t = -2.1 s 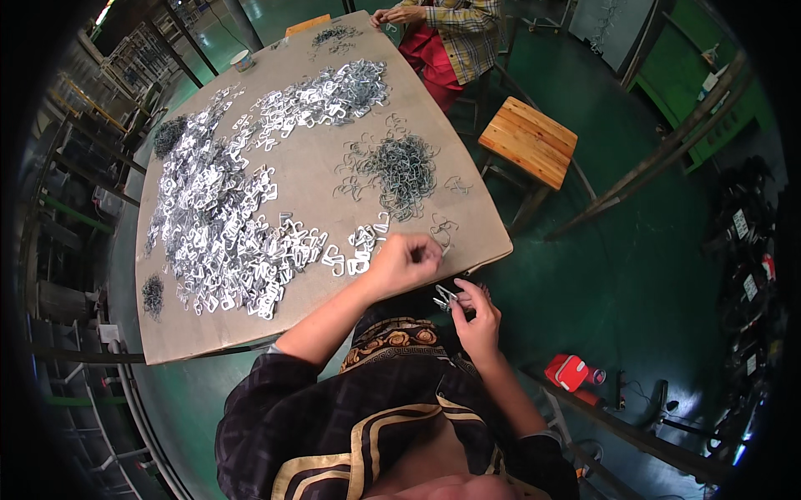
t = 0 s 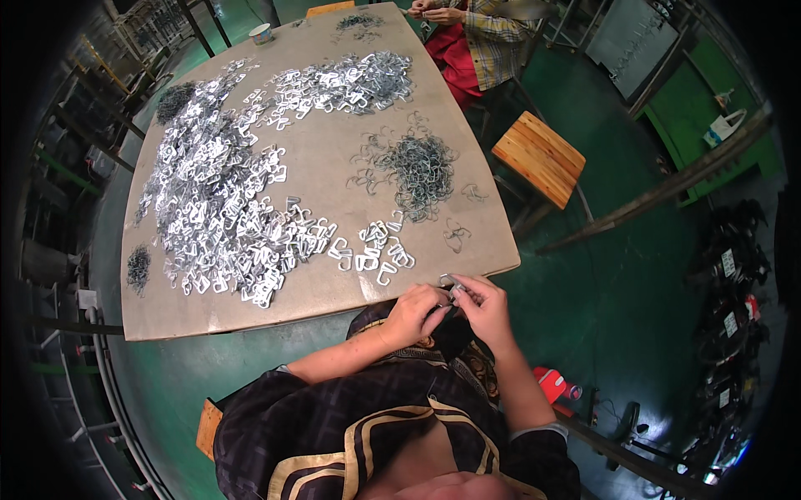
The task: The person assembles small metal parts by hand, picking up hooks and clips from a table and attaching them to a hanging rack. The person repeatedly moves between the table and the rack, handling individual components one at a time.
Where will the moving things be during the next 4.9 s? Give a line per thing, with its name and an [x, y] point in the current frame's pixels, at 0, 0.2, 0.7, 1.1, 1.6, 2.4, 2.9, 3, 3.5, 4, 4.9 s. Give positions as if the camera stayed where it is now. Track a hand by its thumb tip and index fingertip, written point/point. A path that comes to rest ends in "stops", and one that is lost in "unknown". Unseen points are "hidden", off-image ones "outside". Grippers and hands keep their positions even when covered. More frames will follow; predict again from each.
chain of linked silver hooks: [451, 295] [445, 294] [447, 299] [451, 297] [448, 292] [443, 307] [427, 312] [428, 309] [433, 294] [451, 294] [447, 291]
flat silver hook: [400, 255] [400, 255] [400, 255] [400, 255] [400, 255] [400, 255] [402, 258] [405, 257] [444, 262] [452, 283] [460, 283]
thin dark wire clip: hidden hidden hidden [427, 219] [442, 255] [443, 304] hidden hidden hidden hidden hidden
left hand: [443, 311]/[444, 302] [441, 312]/[442, 304] [395, 232]/[392, 229] [430, 230]/[429, 225] [435, 254]/[428, 253] [438, 314]/[434, 306] [426, 319]/[424, 312] [427, 317]/[424, 308] [434, 300]/[431, 293] [447, 298]/[443, 293] [425, 239]/[420, 236]
right hand: [456, 291]/[453, 276] [457, 296]/[454, 284] [466, 301]/[462, 289] [464, 301]/[461, 288] [458, 296]/[464, 278] [454, 289]/[455, 273] [400, 256]/[401, 245] [407, 254]/[408, 246] [450, 262]/[448, 263] [459, 283]/[460, 285] [461, 291]/[464, 286]

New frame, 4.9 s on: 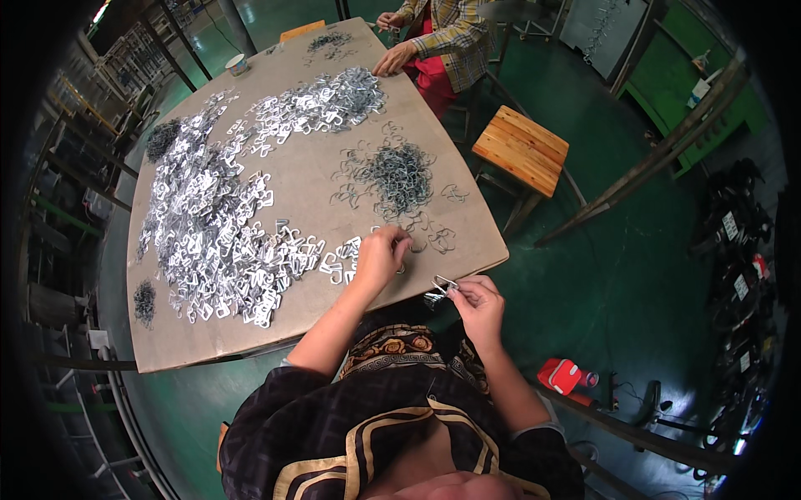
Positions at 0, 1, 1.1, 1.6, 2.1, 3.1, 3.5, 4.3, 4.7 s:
chain of linked silver hooks: [438, 292] [437, 290] [438, 291] [441, 292] [442, 289] [420, 322] stops
thin dark wire clip: hidden [429, 213] [430, 217] [428, 242] [443, 282] hidden hidden hidden hidden
left hand: [411, 245]/[406, 242] [424, 227]/[420, 227] [423, 228]/[420, 229] [431, 250]/[428, 248] [436, 292]/[437, 284] [417, 322]/[417, 318] [418, 320]/[418, 315] [419, 325]/[416, 321] [425, 323]/[422, 321]
right hand: [452, 291]/[454, 286] [447, 291]/[450, 286] [448, 291]/[451, 287] [451, 289]/[454, 284] [441, 294]/[445, 286] [384, 267]/[393, 256] [386, 272]/[397, 257] [400, 277]/[397, 259] [405, 280]/[403, 262]

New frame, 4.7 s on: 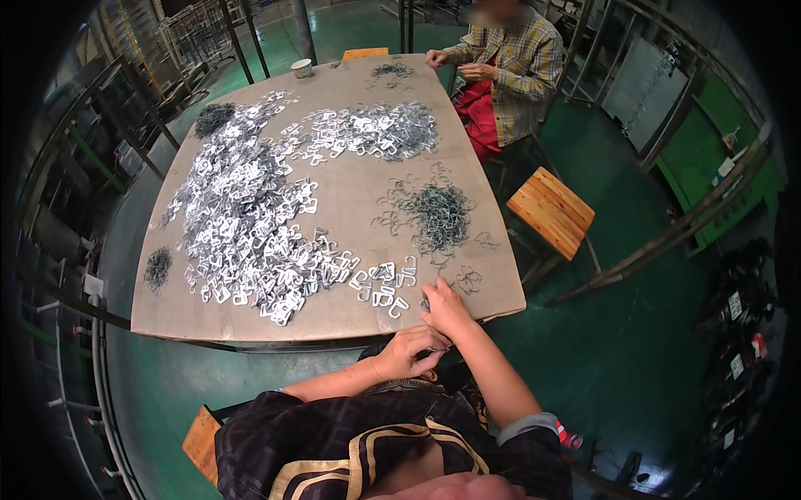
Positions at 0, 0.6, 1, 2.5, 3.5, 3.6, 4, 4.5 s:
chain of linked silver hooks: [438, 351] [436, 354] [439, 351] [453, 334] stops
flat silver hook: [425, 304] [426, 303] [446, 305] [470, 325] stops
thin dark wire clip: hidden hidden hidden hidden hidden [418, 244] [417, 239] [436, 262]
left hand: [440, 353]/[438, 350] [442, 355]/[443, 350] [443, 353]/[442, 349] [436, 305]/[439, 298] [413, 249]/[411, 245] [411, 250]/[409, 246] [414, 236]/[414, 236] [429, 255]/[430, 255]
right hand: [425, 311]/[426, 295] [430, 309]/[431, 300] [447, 311]/[442, 296] [469, 334]/[474, 317] stops

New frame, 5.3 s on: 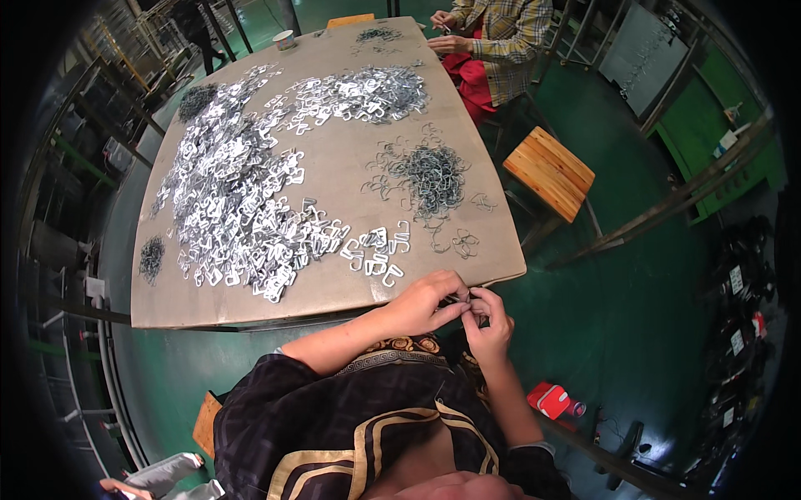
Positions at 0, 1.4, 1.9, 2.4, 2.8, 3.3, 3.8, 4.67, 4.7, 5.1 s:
chain of linked silver hooks: [466, 306] [441, 320] [443, 303] [462, 300] [456, 301] [457, 300] [468, 288] [491, 235] [497, 235] [577, 327]
flat silver hook: [392, 275] [399, 280] [441, 273] [462, 287] [472, 288] [483, 283] [502, 286] [575, 305] [582, 308] [695, 433]
thin dark wire clip: hidden hidden hidden hidden hidden [399, 192] [493, 280] [565, 288] [572, 288] hidden
left hand: [462, 307]/[462, 297] [439, 323]/[438, 316] [444, 308]/[444, 301] [459, 311]/[458, 304] [387, 201]/[391, 199] [393, 185]/[388, 186] [483, 286]/[483, 277] [551, 295]/[562, 290] [557, 298]/[570, 291] [541, 297]/[548, 291]
right hand: [463, 309]/[472, 291] [403, 279]/[397, 267] [448, 274]/[453, 271] [470, 292]/[475, 288] [478, 295]/[483, 294] [485, 296]/[491, 286] [491, 294]/[508, 277] [554, 301]/[569, 300] [563, 303]/[577, 303] [681, 391]/[689, 396]

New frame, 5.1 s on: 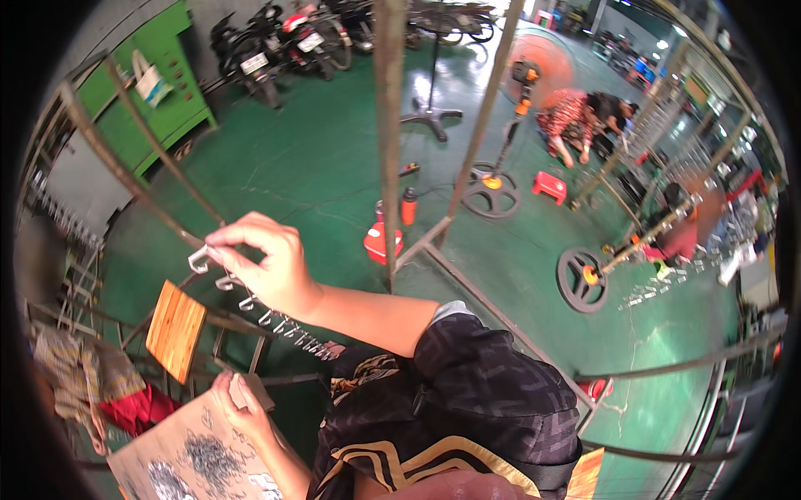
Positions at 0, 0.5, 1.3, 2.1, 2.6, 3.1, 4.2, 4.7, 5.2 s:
chain of linked silver hooks: [260, 315] [418, 179] [543, 93] [545, 59] [596, 78] stops
second chain of linked silver hooks: hidden hidden hidden hidden hidden [704, 198] [683, 179] [614, 113] [535, 72]
flat silver hook: [200, 259] [417, 71] outside outside hidden hidden hidden hidden hidden
left hand: [237, 380]/[230, 376] [263, 396]/[255, 389] [265, 397]/[259, 396] [267, 403]/[262, 402] [262, 396]/[256, 393] [261, 398]/[256, 398] stops
right hand: [215, 250]/[213, 239] [435, 73]/[441, 61] outside outside [710, 40]/[714, 46] [752, 111]/[762, 129] [733, 70]/[729, 70] [652, 11]/[648, 9] outside

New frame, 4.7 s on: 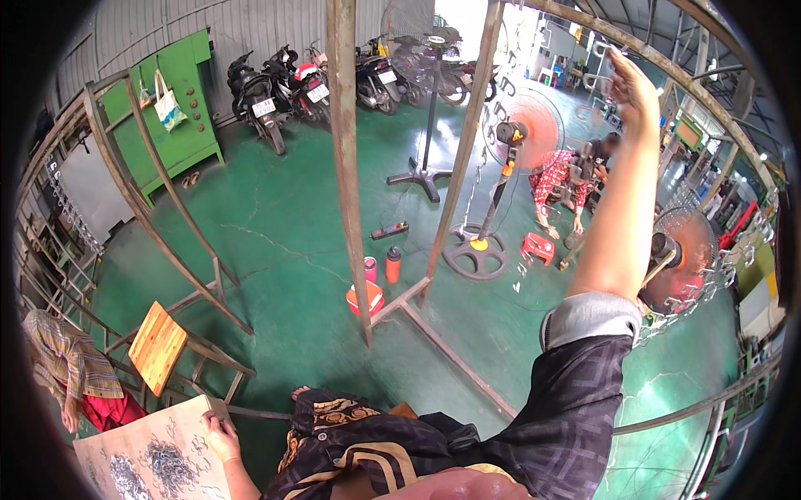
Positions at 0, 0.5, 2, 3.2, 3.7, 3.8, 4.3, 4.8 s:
second chain of linked silver hooks: [573, 169] [492, 135] [486, 158] [487, 162] [480, 160] stops
flat silver hook: hidden hidden hidden [467, 248] [472, 260] [470, 263] [479, 268] [366, 322]
left hand: [224, 424]/[222, 421] [225, 425]/[221, 422] [227, 427]/[224, 424] [227, 427]/[225, 424] [227, 427]/[224, 424] [228, 427]/[225, 424] [227, 426]/[225, 424] [240, 404]/[237, 401]
right hand: [611, 50]/[610, 49] outside [559, 65]/[557, 69] [465, 251]/[461, 240] [467, 263]/[471, 261] [469, 265]/[474, 264] [480, 263]/[486, 264] [366, 317]/[364, 312]

